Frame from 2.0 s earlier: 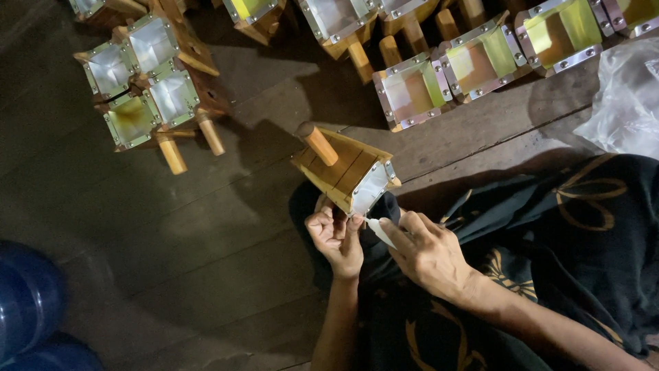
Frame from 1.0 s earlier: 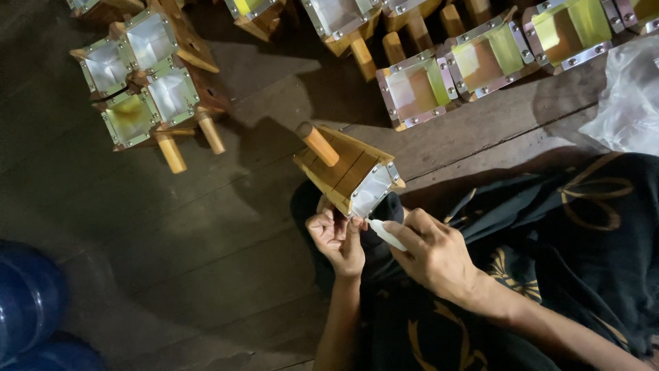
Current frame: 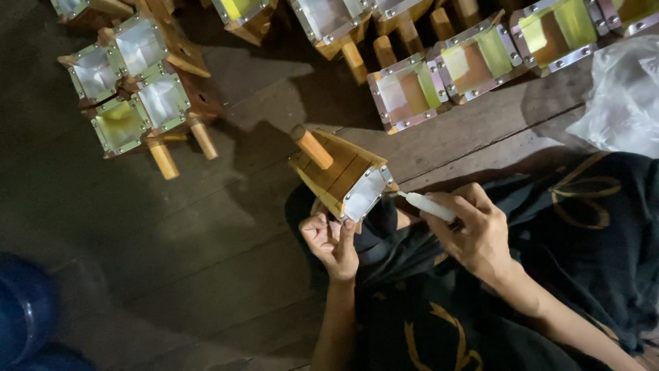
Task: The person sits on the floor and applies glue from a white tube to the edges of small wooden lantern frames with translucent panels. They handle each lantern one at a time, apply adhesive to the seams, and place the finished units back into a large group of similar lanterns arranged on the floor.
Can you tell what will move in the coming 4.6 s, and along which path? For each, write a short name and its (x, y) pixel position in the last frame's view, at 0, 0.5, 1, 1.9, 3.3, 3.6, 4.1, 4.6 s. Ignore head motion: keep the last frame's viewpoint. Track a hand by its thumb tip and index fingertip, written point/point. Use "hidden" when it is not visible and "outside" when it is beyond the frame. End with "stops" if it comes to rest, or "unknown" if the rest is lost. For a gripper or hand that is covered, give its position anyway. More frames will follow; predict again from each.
wooden lantern frame with peg: (343, 176) (347, 177) (350, 174) (364, 188) (379, 195) (382, 190) (414, 207) (414, 207)
white glue tube: (430, 207) (419, 207) (413, 205) (462, 196) (436, 229) (482, 211) (502, 219) (484, 222)
left hand: (350, 217)/(325, 229) (354, 220)/(331, 228) (364, 222)/(338, 232) (383, 223)/(349, 232) (415, 219)/(388, 215) (419, 209)/(402, 188) (444, 219)/(432, 195) (443, 219)/(433, 195)
right hand: (430, 211)/(428, 199) (416, 209)/(418, 199) (409, 206)/(411, 197) (458, 200)/(457, 185) (441, 231)/(437, 225) (477, 214)/(479, 204) (500, 220)/(501, 208) (486, 225)/(486, 213)

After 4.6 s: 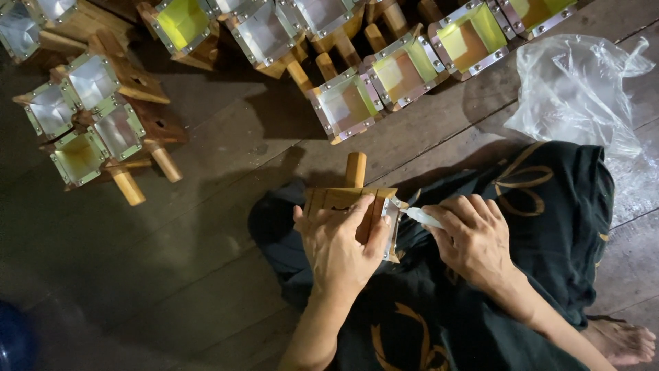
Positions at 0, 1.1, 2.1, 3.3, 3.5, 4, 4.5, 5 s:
wooden lantern frame with peg: (355, 211) (354, 208) (401, 263) (397, 259) (396, 259) (387, 260) (389, 258) (389, 248)
white glue tube: (426, 218) (444, 207) (463, 223) (456, 222) (439, 225) (426, 228) (427, 225) (454, 210)
left hand: (382, 220)/(371, 198) (383, 213)/(370, 192) (405, 214)/(412, 221) (393, 212)/(405, 213) (389, 215)/(404, 216) (393, 210)/(400, 210) (401, 213)/(403, 218) (385, 200)/(392, 200)
right hand: (428, 222)/(426, 210) (441, 212)/(443, 197) (481, 224)/(462, 214) (464, 225)/(458, 215) (449, 225)/(440, 213) (420, 225)/(410, 225) (419, 225)/(407, 222) (459, 216)/(454, 202)

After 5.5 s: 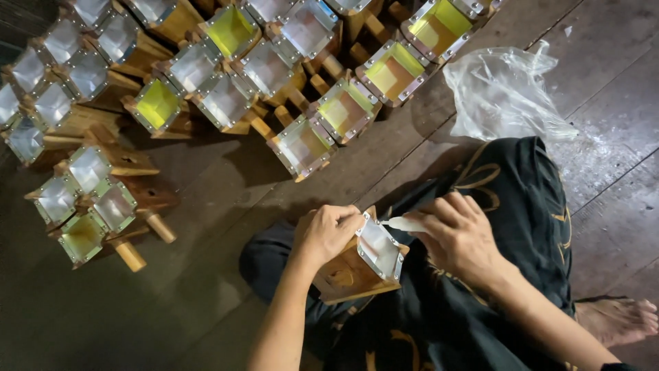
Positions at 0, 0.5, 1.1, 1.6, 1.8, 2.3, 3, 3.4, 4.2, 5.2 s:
wooden lantern frame with peg: (362, 260) (363, 261) (362, 257) (366, 266) (368, 266) (368, 266) (355, 274) (356, 277) (344, 269) (267, 225)
white glue tube: (409, 225) (399, 225) (423, 227) (422, 250) (419, 250) (419, 248) (395, 233) (386, 237) (419, 209) (321, 264)
left hand: (361, 219)/(362, 227) (361, 218)/(361, 228) (359, 218)/(356, 229) (365, 222)/(361, 225) (366, 221)/(361, 226) (363, 223)/(357, 223) (350, 228)/(342, 243) (354, 232)/(337, 251) (320, 242)/(323, 236) (290, 267)/(262, 280)
right hand: (409, 226)/(407, 219) (399, 222)/(393, 219) (426, 230)/(421, 221) (432, 249)/(421, 247) (429, 247)/(421, 248) (426, 245)/(424, 247) (405, 230)/(396, 229) (402, 231)/(385, 235) (421, 213)/(420, 200) (323, 269)/(320, 256)

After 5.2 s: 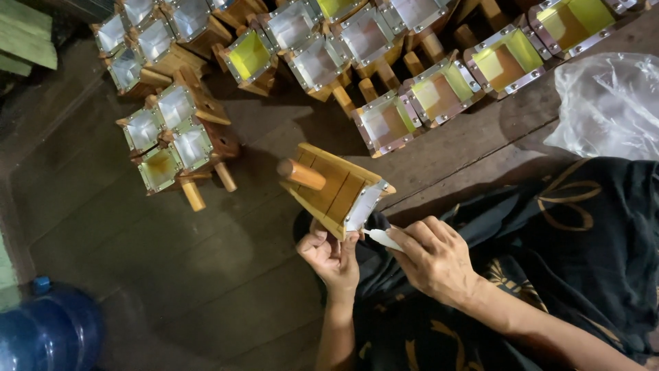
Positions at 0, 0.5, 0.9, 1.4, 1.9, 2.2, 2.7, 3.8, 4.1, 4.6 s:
wooden lantern frame with peg: (335, 191) (333, 190) (300, 179) (287, 140) (285, 137) (290, 139) (297, 108) (284, 96) stops
white glue tube: (387, 240) (379, 239) (453, 198) (461, 188) (477, 175) (477, 184) (477, 179) (489, 149) stops
wooden lantern frame with peg: (203, 145) (203, 145) (203, 145) (203, 145) (203, 145) (203, 145) (203, 145) (203, 149) (223, 172) (456, 217)
left hand: (353, 236)/(324, 241) (353, 235)/(323, 243) (286, 204)/(267, 198) (292, 156)/(299, 163) (280, 182)/(250, 167) (291, 174)/(286, 172) (324, 132)/(317, 140) (236, 170)/(220, 154) (240, 185)/(221, 178) (431, 244)/(413, 235)
right hand: (389, 245)/(390, 231) (392, 236)/(385, 232) (457, 204)/(460, 189) (463, 199)/(472, 179) (474, 189)/(484, 166) (473, 194)/(484, 181) (471, 190)/(487, 179) (504, 182)/(518, 157) (489, 192)/(497, 165) (483, 223)/(479, 189)

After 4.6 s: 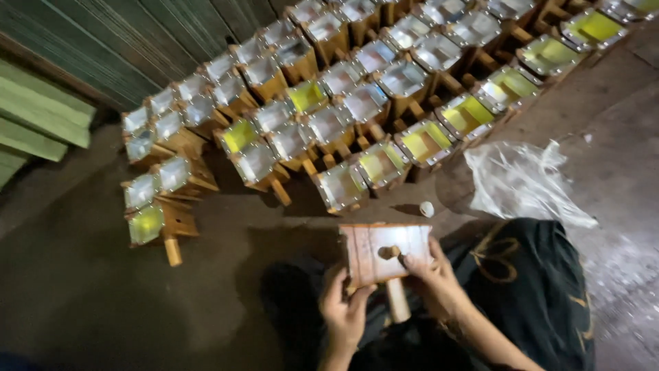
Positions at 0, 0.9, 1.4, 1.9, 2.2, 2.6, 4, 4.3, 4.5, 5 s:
white glue tube: (426, 209) (426, 209) (426, 209) (426, 209) (426, 209) (426, 209) (547, 151) (500, 199) (442, 259) (415, 281)
wooden lantern frame with peg: (385, 254) (397, 250) (371, 254) (381, 268) (379, 271) (376, 264) (383, 245) (378, 238) (383, 238) (387, 233)
left hand: (368, 280)/(353, 272) (346, 269)/(338, 252) (354, 274)/(345, 255) (366, 285)/(351, 260) (362, 281)/(351, 261) (357, 279)/(342, 267) (372, 262)/(355, 257) (377, 264)/(355, 261) (382, 263)/(358, 262) (387, 266)/(367, 261)
right hand: (410, 260)/(410, 234) (426, 242)/(413, 239) (407, 246)/(386, 255) (404, 264)/(397, 236) (400, 272)/(398, 241) (412, 246)/(413, 227) (551, 156)/(547, 151) (491, 203)/(494, 204) (439, 272)/(441, 250) (415, 287)/(415, 272)

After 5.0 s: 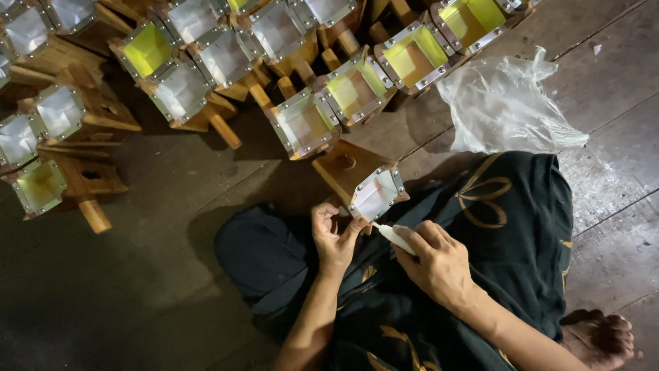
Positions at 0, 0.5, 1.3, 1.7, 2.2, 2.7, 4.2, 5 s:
white glue tube: (397, 239) (393, 240) (395, 239) (414, 237) (398, 243) (445, 211) (437, 220) (429, 234)
wooden lantern frame with peg: (362, 181) (364, 183) (366, 183) (368, 184) (370, 183) (366, 183) (378, 183) (356, 203)
left hand: (363, 220)/(339, 214) (367, 222)/(342, 216) (367, 222)/(342, 218) (371, 224)/(341, 222) (373, 225)/(343, 223) (367, 225)/(340, 223) (384, 228)/(355, 224) (387, 220)/(365, 193)
right hand: (395, 242)/(396, 227) (392, 244)/(391, 229) (395, 246)/(396, 229) (410, 241)/(410, 230) (396, 244)/(394, 238) (437, 218)/(443, 204) (434, 222)/(436, 211) (428, 235)/(426, 226)

